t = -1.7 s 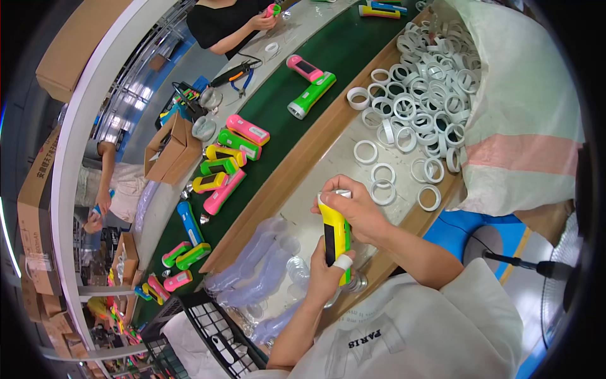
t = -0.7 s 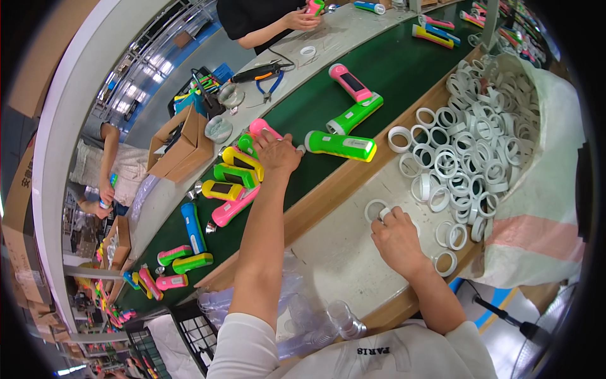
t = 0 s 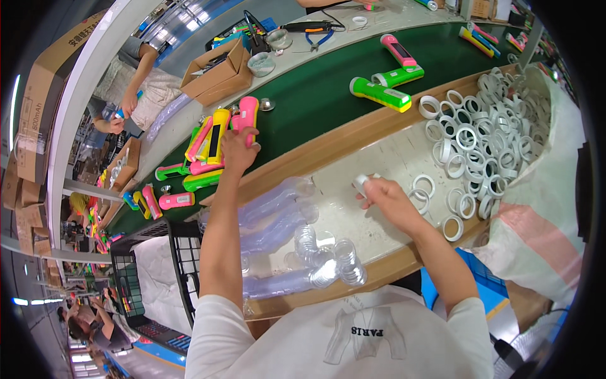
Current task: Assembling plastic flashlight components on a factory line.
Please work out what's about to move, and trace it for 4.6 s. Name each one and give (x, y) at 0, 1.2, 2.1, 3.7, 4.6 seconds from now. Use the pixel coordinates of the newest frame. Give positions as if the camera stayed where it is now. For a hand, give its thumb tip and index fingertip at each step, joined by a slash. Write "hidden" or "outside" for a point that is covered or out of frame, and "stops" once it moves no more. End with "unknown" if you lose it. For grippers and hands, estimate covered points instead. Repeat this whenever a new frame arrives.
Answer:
pink and yellow flashlight: (247, 120) (398, 220) (369, 201) (355, 227) (373, 267)
white plastic ring: (363, 185) (358, 175) (420, 138) hidden (389, 227)
clear plastic lens: hidden (334, 172) (412, 136) hidden hidden
left hand: (257, 146)/(256, 133) (330, 173)/(329, 169) (337, 225)/(342, 197) (329, 248)/(332, 219) (353, 311)/(381, 281)
right hand: (363, 188)/(367, 199) (366, 156)/(351, 171) (431, 126)/(411, 133) (373, 187)/(357, 193) (394, 220)/(381, 214)

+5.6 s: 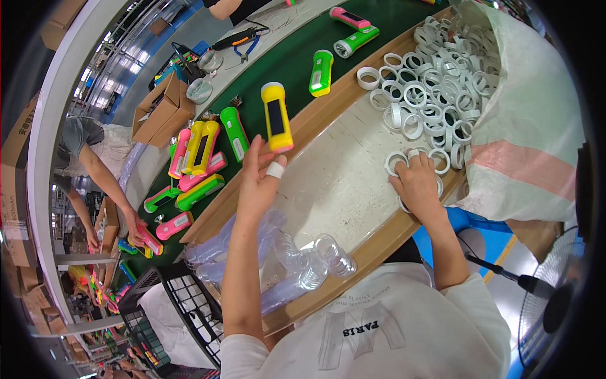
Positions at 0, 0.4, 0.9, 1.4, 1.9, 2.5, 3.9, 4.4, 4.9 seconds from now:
pink and yellow flashlight: (276, 117) (297, 86) stops
green and pink flashlight: (235, 134) (235, 134) (231, 121) (230, 117) (295, 194) (314, 273) (314, 257) (333, 236) (343, 254)
white plastic ring: (273, 87) (291, 63) stops
white plastic ring: (397, 165) (322, 165) (314, 164) (326, 155) (328, 156) (358, 246) hidden (341, 194) (361, 225)
clear plastic lens: hidden (304, 206) (315, 165) (325, 155) (328, 156) hidden hidden hidden hidden
left hand: (287, 163)/(273, 144) (302, 209)/(303, 193) (251, 135)/(237, 123) (235, 154)/(235, 138) (280, 236)/(281, 210) (296, 279)/(296, 244) (307, 286)/(311, 250) (334, 261)/(330, 236) (353, 275)/(343, 251)
right hand: (395, 180)/(402, 170) (329, 152)/(329, 169) (328, 142)/(307, 162) (338, 135)/(315, 150) (342, 136)/(315, 148) (347, 228)/(317, 206) (344, 237)/(337, 234) (346, 191)/(329, 178) (356, 232)/(359, 219)

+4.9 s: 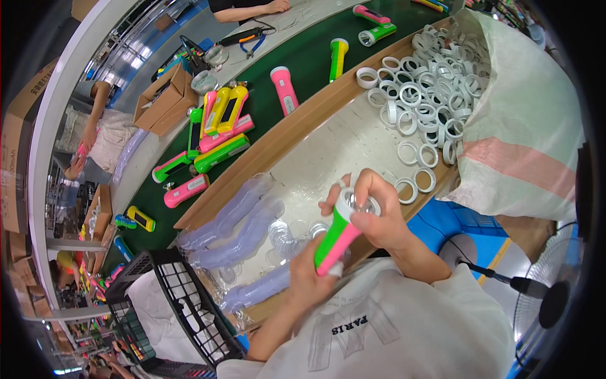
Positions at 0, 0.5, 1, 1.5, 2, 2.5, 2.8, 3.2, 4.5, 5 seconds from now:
green and pink flashlight: (340, 233) (293, 186) (274, 96) (279, 91) stops
pink and yellow flashlight: (233, 109) (233, 109) (233, 109) (233, 109) (233, 109) (238, 96) (229, 117) (272, 158) (317, 190) (322, 214)
white plastic ring: (358, 204) (298, 139) (285, 70) (282, 63) stops
white plastic ring: (408, 153) (406, 151) (368, 166) (309, 156) (310, 155) (313, 144) (318, 142) (309, 155) (342, 169) (356, 187)
clear plastic lens: hidden hidden hidden (264, 182) (293, 153) (312, 149) (316, 145) (307, 158) hidden hidden
left hand: (349, 260)/(338, 235) (286, 194)/(302, 193) (260, 99)/(260, 95) (261, 176)/(260, 171) (288, 139)/(288, 141) (237, 117)/(223, 102) (220, 142)/(210, 128) (256, 202)/(242, 170) (305, 231)/(302, 202) (310, 241)/(309, 207)
right hand: (353, 207)/(356, 197) (374, 188)/(385, 174) (364, 184)/(367, 173) (313, 174)/(302, 140) (313, 177)/(306, 135) (314, 171)/(304, 131) (314, 167)/(313, 122) (306, 178)/(302, 141) (333, 158)/(320, 174) (348, 173)/(332, 175)

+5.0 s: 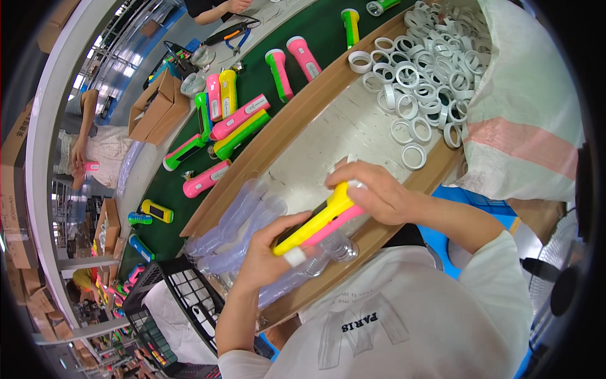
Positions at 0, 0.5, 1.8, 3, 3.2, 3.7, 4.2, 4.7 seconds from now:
pink and yellow flashlight: (319, 223) (338, 195) (340, 224) (268, 103) (286, 49) stops
pink flashlight: (240, 117) (240, 117) (240, 117) (240, 117) (262, 87) (222, 122) (285, 119) (307, 109)
green and yellow flashlight: (241, 134) (241, 134) (241, 134) (241, 134) (271, 100) (229, 139) (264, 137) (280, 122)
white plastic ring: (356, 187) hidden (349, 178) (266, 61) (275, 29) stops
white plastic ring: hidden hidden hidden hidden (404, 134) (417, 157) (318, 142) (316, 144)
left hand: (315, 241)/(310, 207) (323, 227)/(333, 200) (315, 237)/(342, 225) (273, 117)/(269, 116) (278, 108)/(274, 84) (233, 155)/(230, 130) (282, 151)/(295, 143) (282, 190)/(279, 183)
right hand: (348, 170)/(332, 172) (351, 150)/(343, 169) (356, 168)/(335, 156) (397, 155)/(401, 140) (409, 162)/(412, 145) (417, 153)/(426, 135) (327, 148)/(329, 149) (323, 119)/(309, 135)

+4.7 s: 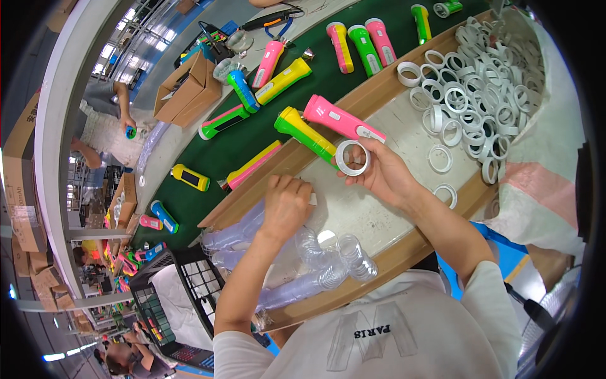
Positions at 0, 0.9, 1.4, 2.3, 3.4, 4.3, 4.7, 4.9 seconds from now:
yellow and green flashlight: (283, 81) (287, 79) (277, 148) (319, 210) (338, 265) (353, 266) (312, 241) (271, 122)
pink and yellow flashlight: (269, 63) (275, 62) (264, 132) (307, 153) stops
white plastic ring: (353, 158) (360, 148) (356, 150) (350, 170) (367, 219) (370, 238) (315, 190) (258, 83)
clear plastic lens: (305, 196) (360, 155) (356, 150) (349, 169) hidden hidden hidden hidden
left hand: (310, 198)/(308, 192) (294, 89)/(276, 79) (286, 147)/(288, 142) (304, 236)/(304, 193) (317, 263)/(332, 230) (369, 278)/(350, 248) (311, 241)/(329, 221) (266, 137)/(267, 126)
right hand: (364, 133)/(347, 148) (374, 130)/(352, 150) (369, 127)/(347, 145) (358, 144)/(333, 154) (388, 203)/(352, 191) (365, 245)/(373, 230) (417, 195)/(427, 182) (436, 201)/(446, 194)

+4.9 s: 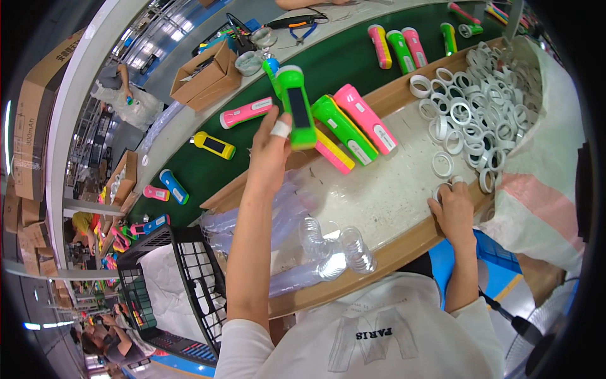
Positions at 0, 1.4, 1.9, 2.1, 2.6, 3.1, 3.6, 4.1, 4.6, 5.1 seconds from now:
yellow and green flashlight: (296, 107) (358, 33) stops
blue and green flashlight: (272, 72) (282, 68) (296, 133) (316, 159) (309, 209) (335, 262) (359, 202) (337, 310) (352, 250) (367, 245)
white plastic ring: (289, 71) (338, 36) stops
white plastic ring: (442, 193) (354, 158) (369, 143) (361, 155) (369, 189) hidden hidden hidden hidden hidden
clear plastic lens: hidden (354, 160) (368, 144) (360, 156) (368, 189) hidden hidden hidden hidden hidden
left hand: (287, 121)/(287, 114) (285, 84)/(282, 81) (247, 170)/(246, 143) (277, 200)/(276, 169) (271, 244)/(269, 204) (322, 277)/(335, 235) (331, 237)/(337, 207) (316, 324)/(344, 289) (325, 273)/(332, 240) (339, 259)/(344, 228)
right hand: (434, 204)/(443, 198) (354, 178)/(350, 140) (359, 163)/(369, 120) (355, 173)/(360, 134) (372, 215)/(366, 177) (373, 248)/(358, 232) (373, 166)/(359, 179) (379, 341)/(376, 323) (375, 242)/(359, 230) (389, 196)/(376, 197)

